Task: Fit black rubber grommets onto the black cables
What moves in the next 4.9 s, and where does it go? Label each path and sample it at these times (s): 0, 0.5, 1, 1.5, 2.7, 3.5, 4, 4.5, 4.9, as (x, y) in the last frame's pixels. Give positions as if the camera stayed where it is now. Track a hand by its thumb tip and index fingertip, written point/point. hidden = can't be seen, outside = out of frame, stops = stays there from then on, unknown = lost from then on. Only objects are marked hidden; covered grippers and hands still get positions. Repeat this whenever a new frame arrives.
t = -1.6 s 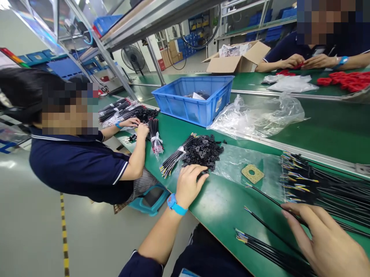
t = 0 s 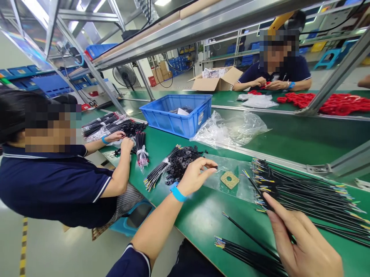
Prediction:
black cable: (283, 227) (280, 225) (271, 227) (286, 229) (278, 230) (289, 244) (334, 200) hidden hidden
black cable: (266, 248) (266, 248) (266, 248) (266, 248) (266, 248) (266, 248) (266, 248) (266, 242) (263, 216)
black rubber grommet: (216, 168) (234, 174) (233, 176) (235, 182) (248, 204) (256, 222) (298, 187) hidden hidden
left hand: (215, 168)/(216, 166) (233, 173)/(233, 173) (234, 175)/(233, 175) (241, 183)/(235, 181) unknown
right hand: (269, 215)/(266, 192) (264, 213)/(260, 191) (261, 220)/(252, 194) (288, 226)/(266, 199) (248, 209)/(250, 210) (257, 220)/(254, 233) (302, 196)/(295, 186) (256, 223)/(257, 216) (249, 208)/(252, 204)

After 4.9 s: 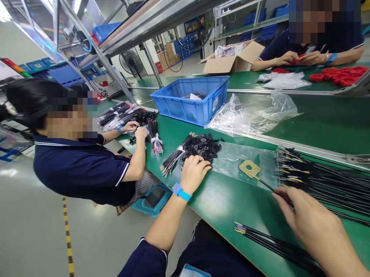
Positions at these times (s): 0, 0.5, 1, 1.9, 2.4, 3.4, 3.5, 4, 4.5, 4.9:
black cable: (292, 206) (295, 212) (311, 211) (333, 217) (346, 221) (326, 220) (324, 220) (321, 223) (358, 203) outside
black rubber grommet: hidden hidden (214, 175) (258, 179) (265, 188) (276, 206) (276, 206) (277, 208) (300, 184) (316, 168)
left hand: (209, 166)/(208, 163) (213, 175)/(211, 177) (216, 177)/(217, 178) (264, 180)/(257, 175) (273, 191)/(264, 188) (283, 216)/(275, 199) (284, 218)/(275, 200) (285, 220)/(277, 207) (201, 174)/(198, 171) (200, 176)/(197, 176)
right hand: (275, 197)/(278, 194) (271, 188)/(265, 188) (282, 190)/(274, 177) (302, 211)/(283, 193) (306, 222)/(290, 199) (282, 209)/(275, 207) (283, 210)/(275, 209) (281, 211)/(274, 212) unknown

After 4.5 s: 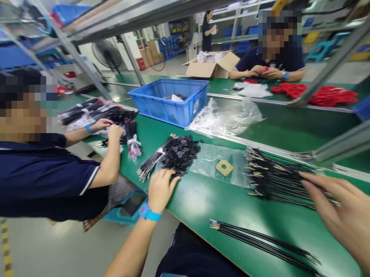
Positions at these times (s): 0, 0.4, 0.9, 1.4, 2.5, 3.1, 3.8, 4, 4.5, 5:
black cable: (293, 196) (305, 181) hidden hidden hidden hidden hidden hidden hidden hidden
black cable: hidden hidden (268, 241) (270, 212) (265, 210) (271, 213) (273, 219) (270, 219) (269, 223) (287, 215)
black rubber grommet: (264, 180) (276, 166) hidden hidden hidden hidden hidden hidden hidden hidden
black rubber grommet: hidden hidden (186, 183) (190, 183) (222, 168) (223, 171) (233, 189) (233, 194) (238, 203) (257, 194)
left hand: (182, 176)/(179, 174) (181, 179)/(178, 178) (186, 183)/(187, 181) (193, 183)/(193, 181) (221, 168)/(224, 167) (225, 169)/(227, 172) (242, 198)/(237, 190) (242, 205)/(239, 194) (241, 212)/(242, 199) (220, 185)/(225, 169)

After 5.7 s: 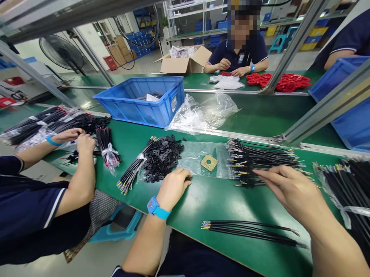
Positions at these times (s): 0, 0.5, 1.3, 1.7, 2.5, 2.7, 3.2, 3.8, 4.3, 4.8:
black cable: (251, 224) (249, 222) (255, 197) (249, 197) (253, 185) (259, 184) (268, 197) (253, 196) (253, 206) (251, 206)
black rubber grommet: hidden hidden (194, 164) (193, 164) (199, 155) (200, 153) (210, 163) (210, 167) stops
left hand: (187, 181)/(190, 178) (190, 188)/(195, 189) (197, 170)/(193, 161) (194, 168)/(190, 163) unknown
right hand: (263, 175)/(255, 169) (242, 211)/(240, 212) (234, 184)/(228, 176) (228, 183)/(220, 177) (234, 177)/(226, 160) (242, 176)/(234, 161) (252, 192)/(237, 177) (243, 193)/(233, 178) (254, 207)/(235, 188) (251, 203)/(233, 187)

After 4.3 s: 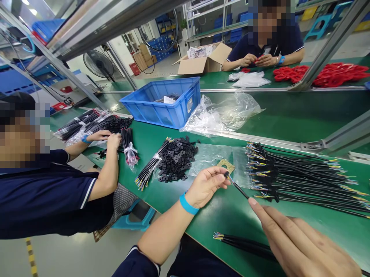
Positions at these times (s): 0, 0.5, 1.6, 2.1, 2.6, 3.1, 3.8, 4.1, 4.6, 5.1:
black cable: (277, 227) (275, 228) (282, 221) (286, 222) (292, 221) (283, 228) (278, 229) (277, 230) (272, 234) (277, 233)
black rubber grommet: (226, 174) (226, 174) (227, 178) (228, 178) (231, 183) (238, 196) (239, 210) (238, 205) stops
left hand: (226, 176)/(226, 172) (223, 175)/(228, 173) (223, 179)/(230, 177) (227, 180)/(230, 177) (234, 187)/(231, 182) (243, 205)/(236, 193) (245, 228)/(236, 211) (243, 226)/(235, 206) (241, 219)/(233, 203) (239, 218)/(234, 204)
right hand: (278, 227)/(255, 202) (274, 223)/(252, 201) (269, 212)/(257, 197) (270, 214)/(265, 193) (287, 239)/(271, 210) (268, 213)/(260, 206) (255, 215)/(246, 214) (255, 219)/(249, 214) (255, 214)/(247, 207) (248, 213)/(242, 213)

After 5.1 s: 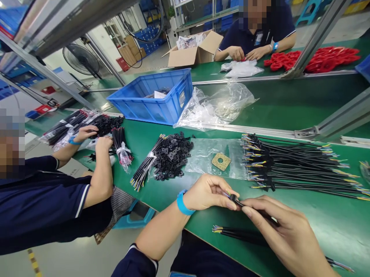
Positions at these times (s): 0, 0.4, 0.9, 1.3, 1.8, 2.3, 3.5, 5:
black cable: (275, 224) (277, 222) (274, 224) (269, 216) (270, 218) (299, 183) hidden hidden
black cable: hidden hidden hidden hidden hidden hidden (262, 206) (291, 209)
black rubber grommet: (233, 198) (237, 198) (235, 196) (239, 201) (239, 204) (272, 179) hidden hidden
left hand: (237, 212)/(231, 197) (242, 211)/(236, 198) (242, 211)/(236, 197) (246, 214)/(246, 198) (244, 215)/(247, 199) (227, 189)/(224, 163) (184, 176)/(185, 175) (231, 171)/(229, 164)
right hand: (245, 206)/(239, 207) (253, 205)/(249, 203) (250, 206)/(246, 203) (246, 205)/(242, 205) (245, 207)/(241, 207) (282, 186)/(276, 179) (243, 194)/(239, 185) (268, 191)/(265, 179)

